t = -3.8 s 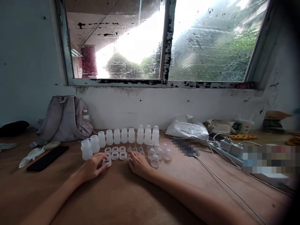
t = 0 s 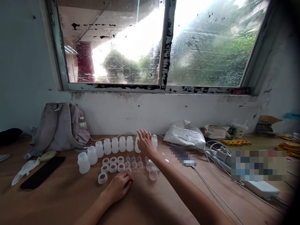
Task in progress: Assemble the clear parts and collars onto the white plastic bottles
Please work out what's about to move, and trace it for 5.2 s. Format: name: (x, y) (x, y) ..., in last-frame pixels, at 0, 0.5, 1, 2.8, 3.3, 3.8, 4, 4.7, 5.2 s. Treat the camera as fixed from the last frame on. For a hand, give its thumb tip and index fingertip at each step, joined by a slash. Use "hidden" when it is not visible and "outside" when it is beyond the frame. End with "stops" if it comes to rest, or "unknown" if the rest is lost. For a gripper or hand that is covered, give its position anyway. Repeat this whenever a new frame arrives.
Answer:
white plastic bottle: (138, 146) (139, 147) (136, 184) hidden hidden (133, 202) (135, 201) (139, 190) (128, 199)
clear dome cap: hidden hidden (151, 181) hidden hidden hidden (152, 193) (158, 182) (162, 175)
white screw collar: hidden hidden (143, 182) hidden hidden (143, 198) (145, 196) (143, 193) (143, 190)
left hand: (130, 181)/(134, 181) (130, 174)/(130, 161) (135, 190)/(138, 179) unknown
right hand: (139, 140)/(137, 132) (141, 147)/(141, 142) (148, 188)/(147, 178) unknown

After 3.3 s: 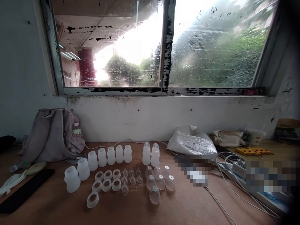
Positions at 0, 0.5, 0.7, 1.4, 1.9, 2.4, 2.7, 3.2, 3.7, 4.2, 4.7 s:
white plastic bottle: hidden outside outside (135, 223) outside (119, 203) (122, 191) (134, 193) (134, 212) (124, 221) (128, 222)
clear dome cap: hidden hidden outside (158, 215) (163, 203) (170, 195) (166, 192) (166, 195) (166, 197) stops
white screw collar: hidden outside outside outside outside (123, 187) (124, 176) (140, 187) (140, 196) (132, 199) (137, 199)
clear silicone nipple: hidden hidden hidden hidden (145, 224) (125, 178) (125, 169) (128, 174) (131, 180) (134, 188) (141, 190)

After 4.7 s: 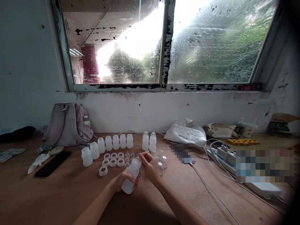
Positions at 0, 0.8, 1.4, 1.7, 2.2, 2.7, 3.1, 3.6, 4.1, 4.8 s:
white plastic bottle: (130, 178) (128, 162) (121, 152) (126, 156) (137, 142) stops
white screw collar: (137, 162) (140, 159) (129, 179) (129, 179) (127, 176) (126, 177) (124, 178) stops
clear silicone nipple: (140, 157) (143, 157) (129, 176) (129, 176) (127, 174) (126, 175) stops
left hand: (133, 182)/(139, 177) (129, 161)/(133, 158) (124, 156)/(119, 148) (128, 160)/(125, 151) (129, 180)/(130, 172) (125, 183)/(127, 173) (126, 183)/(124, 175) (125, 184)/(126, 176) stops
right hand: (140, 154)/(140, 159) (145, 152)/(143, 153) (136, 159)/(134, 150) (133, 151)/(131, 151) (138, 138)/(137, 138) (136, 137)/(136, 135) (124, 171)/(127, 167) (124, 181)/(126, 174) (124, 182)/(126, 177) (124, 179)/(128, 174)

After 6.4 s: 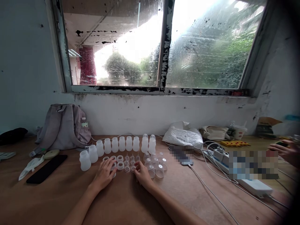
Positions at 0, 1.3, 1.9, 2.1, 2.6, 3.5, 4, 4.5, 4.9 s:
white plastic bottle: (145, 145) (145, 145) (144, 146) (146, 146) (135, 187) (120, 182) (135, 164) (132, 179) (128, 186)
clear dome cap: (145, 137) (145, 137) (150, 147) (152, 151) (148, 187) (169, 173) stops
white screw collar: hidden hidden hidden (150, 149) (142, 187) (128, 179) (141, 161) (135, 169) (137, 166)
clear silicone nipple: hidden hidden hidden hidden hidden (133, 177) (145, 158) (142, 160) (139, 162)
left hand: (116, 168)/(118, 162) (119, 167)/(121, 158) (119, 167)/(122, 161) (122, 171)/(127, 167) (136, 188)/(135, 180) (121, 188)/(123, 178) (137, 169)/(135, 162) (138, 180)/(138, 176) (130, 181)/(137, 184)
right hand: (135, 169)/(135, 166) (139, 162)/(134, 160) (145, 143)/(148, 139) (147, 151)/(151, 147) (144, 195)/(142, 181) (171, 177)/(168, 168) (147, 167)/(149, 159) (133, 159)/(138, 163) (133, 165)/(134, 165)

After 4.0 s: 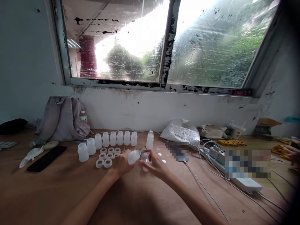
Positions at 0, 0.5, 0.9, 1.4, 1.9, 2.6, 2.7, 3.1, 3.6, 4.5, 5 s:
white plastic bottle: (132, 157) (128, 171) (124, 177) (122, 174) (126, 170) (119, 157) (118, 155) (123, 153) (141, 140) stops
white screw collar: (137, 154) (132, 162) (133, 159) (132, 157) (136, 155) (130, 174) (129, 174) (129, 173) (129, 172) (128, 172) (124, 167)
clear silicone nipple: (142, 153) (138, 154) (135, 155) (135, 152) (139, 152) (131, 171) (130, 171) (129, 171) (129, 170) (129, 170) (125, 165)
left hand: (134, 163)/(132, 155) (133, 172)/(134, 169) (126, 172)/(132, 176) (122, 168)/(130, 173) (126, 155)/(135, 170) unknown
right hand: (144, 160)/(146, 153) (130, 153)/(134, 157) (129, 158)/(130, 158) (139, 149)/(139, 157) (140, 147)/(138, 152) (128, 167)/(129, 169) (128, 166)/(128, 167) (127, 150)/(127, 151) (143, 135)/(143, 136) (142, 135)/(142, 136) (127, 155)/(129, 154)

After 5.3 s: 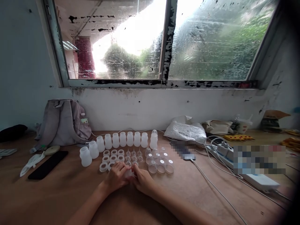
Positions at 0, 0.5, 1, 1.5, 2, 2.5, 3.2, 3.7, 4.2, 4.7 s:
white plastic bottle with clear cap: (154, 139) (154, 139) (154, 139) (154, 139) (154, 139) (154, 139) (154, 139) (153, 141) (158, 142) (142, 174)
white screw collar: (128, 174) (127, 175) (127, 172) (121, 166) (120, 167) (121, 167) (120, 167) (120, 167) (120, 166) (120, 164)
clear silicone nipple: (130, 173) (129, 174) (133, 175) (138, 167) (141, 164) (141, 163) (140, 164) (141, 165) (141, 165) hidden
left hand: (127, 176)/(130, 170) (127, 178)/(131, 171) (126, 177)/(129, 171) (121, 170)/(123, 162) (122, 169)/(124, 163) (122, 169)/(124, 162) (122, 169)/(124, 161) (120, 164)/(123, 162) (126, 165)/(129, 159) (141, 177)/(139, 169)
right hand: (131, 178)/(132, 173) (132, 178)/(131, 176) (131, 175)/(133, 174) (140, 170)/(137, 165) (144, 167)/(141, 163) (143, 166)/(140, 162) (141, 167)/(140, 156) (154, 137)/(155, 127) (158, 141)/(158, 132) (145, 182)/(144, 171)

